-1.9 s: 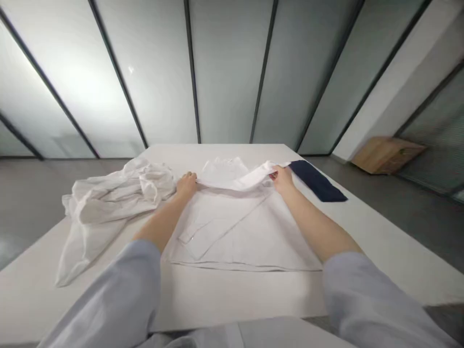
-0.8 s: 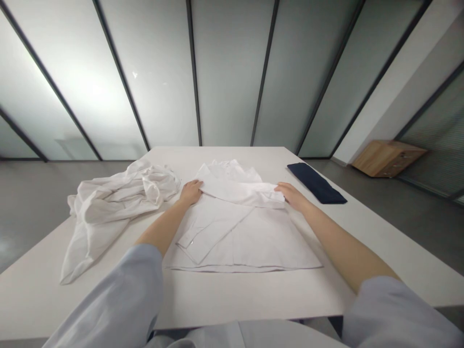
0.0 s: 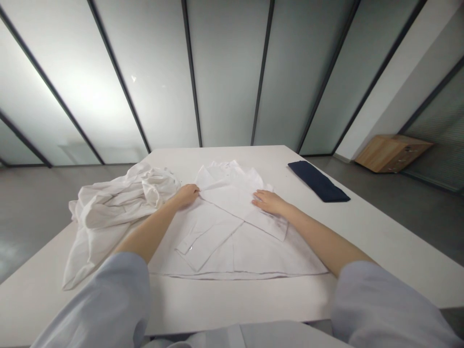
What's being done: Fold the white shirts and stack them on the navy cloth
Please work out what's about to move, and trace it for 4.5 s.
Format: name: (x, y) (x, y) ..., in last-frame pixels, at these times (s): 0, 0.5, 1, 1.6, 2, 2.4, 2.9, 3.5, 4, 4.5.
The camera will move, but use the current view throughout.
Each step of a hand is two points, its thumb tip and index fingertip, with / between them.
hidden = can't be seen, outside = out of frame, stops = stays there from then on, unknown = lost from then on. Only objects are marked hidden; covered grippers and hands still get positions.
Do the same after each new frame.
white long-sleeved shirt: (233, 218) (236, 230) (235, 230) (236, 225) (236, 225) (236, 229) stops
left hand: (196, 192)/(199, 195) (207, 181)/(208, 179) (204, 179)/(197, 170) (208, 190)/(206, 183) (214, 194)/(212, 187) (214, 197)/(211, 189) stops
right hand: (252, 202)/(251, 197) (256, 196)/(257, 194) (254, 195)/(256, 193) (251, 192)/(253, 185) (247, 193)/(248, 186) (244, 196)/(246, 188) (269, 188)/(266, 187) (266, 190)/(267, 193) (271, 188)/(271, 187) (251, 197)/(251, 190)

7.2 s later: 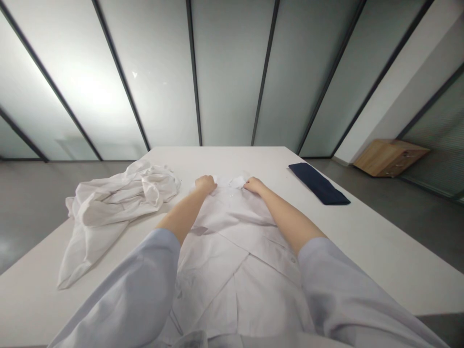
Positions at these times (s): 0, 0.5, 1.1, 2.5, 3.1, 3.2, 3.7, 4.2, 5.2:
white long-sleeved shirt: (233, 247) (232, 247) (231, 250) (232, 225) (229, 205) (229, 203) (229, 196) (229, 198) (229, 194)
right hand: (244, 187)/(245, 189) (246, 184)/(243, 182) (251, 186)/(247, 186) (231, 197)/(234, 190) (234, 190)/(237, 182) (233, 194)/(237, 186) (234, 192)/(238, 185) (242, 203)/(245, 195) (243, 202)/(244, 199)

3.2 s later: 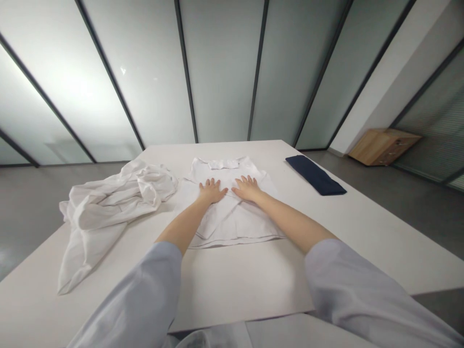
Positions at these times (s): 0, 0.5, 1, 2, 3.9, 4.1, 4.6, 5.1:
white long-sleeved shirt: (228, 198) (228, 191) (227, 193) (228, 189) (228, 186) (229, 193) (229, 195) (230, 210)
left hand: (227, 189)/(219, 182) (221, 197)/(215, 191) (218, 203)/(213, 192) (216, 202)/(211, 196) (194, 198)/(196, 196) (191, 200)/(197, 198) (200, 186)/(201, 183) unknown
right hand: (231, 189)/(235, 181) (232, 187)/(236, 180) (241, 198)/(243, 190) (241, 197)/(243, 193) (265, 196)/(257, 196) (275, 198)/(263, 198) (257, 183)/(254, 182) (263, 192)/(260, 193)

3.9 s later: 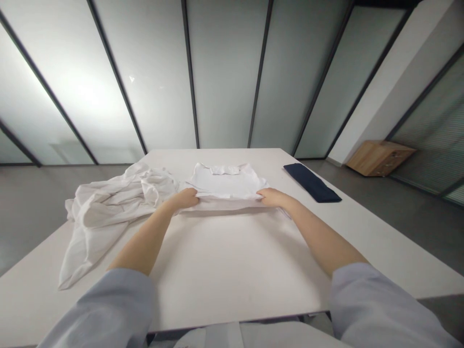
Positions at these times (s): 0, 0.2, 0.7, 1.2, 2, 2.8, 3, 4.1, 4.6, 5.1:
white long-sleeved shirt: (228, 190) (228, 197) (229, 199) (229, 214) (229, 206) (229, 201) (229, 197) (228, 195) (222, 188) (230, 201)
left hand: (195, 201)/(196, 199) (192, 202)/(197, 201) (201, 190)/(201, 187) unknown
right hand: (263, 201)/(256, 201) (272, 203)/(261, 203) (256, 188)/(253, 188) (261, 197)/(258, 198) (255, 179)/(255, 176) (234, 192)/(239, 184) (234, 188)/(241, 179) (250, 195)/(252, 185) (237, 193)/(236, 194) (248, 190)/(244, 187)

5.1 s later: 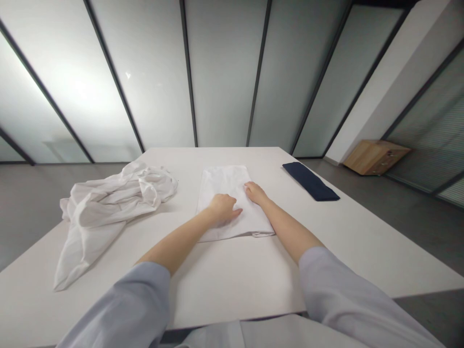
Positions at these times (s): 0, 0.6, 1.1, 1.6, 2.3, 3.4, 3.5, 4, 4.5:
white long-sleeved shirt: (229, 200) (230, 200) (230, 201) (230, 202) (229, 202) (230, 164) (232, 160) (227, 187) (227, 189)
left hand: (240, 210)/(232, 207) (215, 195)/(209, 189) (213, 184)/(204, 179) (208, 190)/(212, 183) (210, 193)/(210, 183) (210, 151)/(210, 146) (208, 154)/(209, 148) (203, 203)/(210, 193) (203, 199)/(207, 195)
right hand: (247, 189)/(243, 186) (248, 188)/(251, 186) (250, 186)/(250, 181) (250, 189)/(245, 184) (249, 192)/(245, 183) (258, 152)/(256, 151) (258, 156)/(255, 152) (252, 199)/(245, 191) (249, 199)/(245, 193)

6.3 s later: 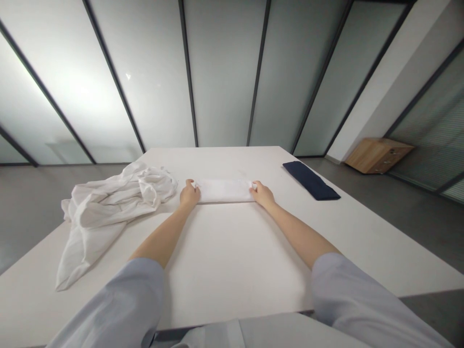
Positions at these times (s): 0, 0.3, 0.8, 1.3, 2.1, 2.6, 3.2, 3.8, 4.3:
white long-sleeved shirt: (225, 190) (227, 191) (225, 192) (226, 192) (241, 193) (286, 183) (311, 167) (306, 173) (306, 170)
left hand: (196, 186)/(194, 181) (216, 192)/(215, 183) (209, 191)/(204, 183) (201, 186)/(198, 181) (200, 185)/(198, 182) (202, 187)/(202, 187) (200, 187)/(201, 188) (203, 188)/(203, 188) (204, 192)/(202, 189)
right hand: (252, 188)/(252, 184) (241, 191)/(240, 182) (240, 194)/(243, 191) (233, 186)/(234, 185) (245, 193)/(246, 190) (289, 182)/(292, 182) (318, 168)/(328, 162) (306, 188)/(311, 181) (319, 178)/(321, 176)

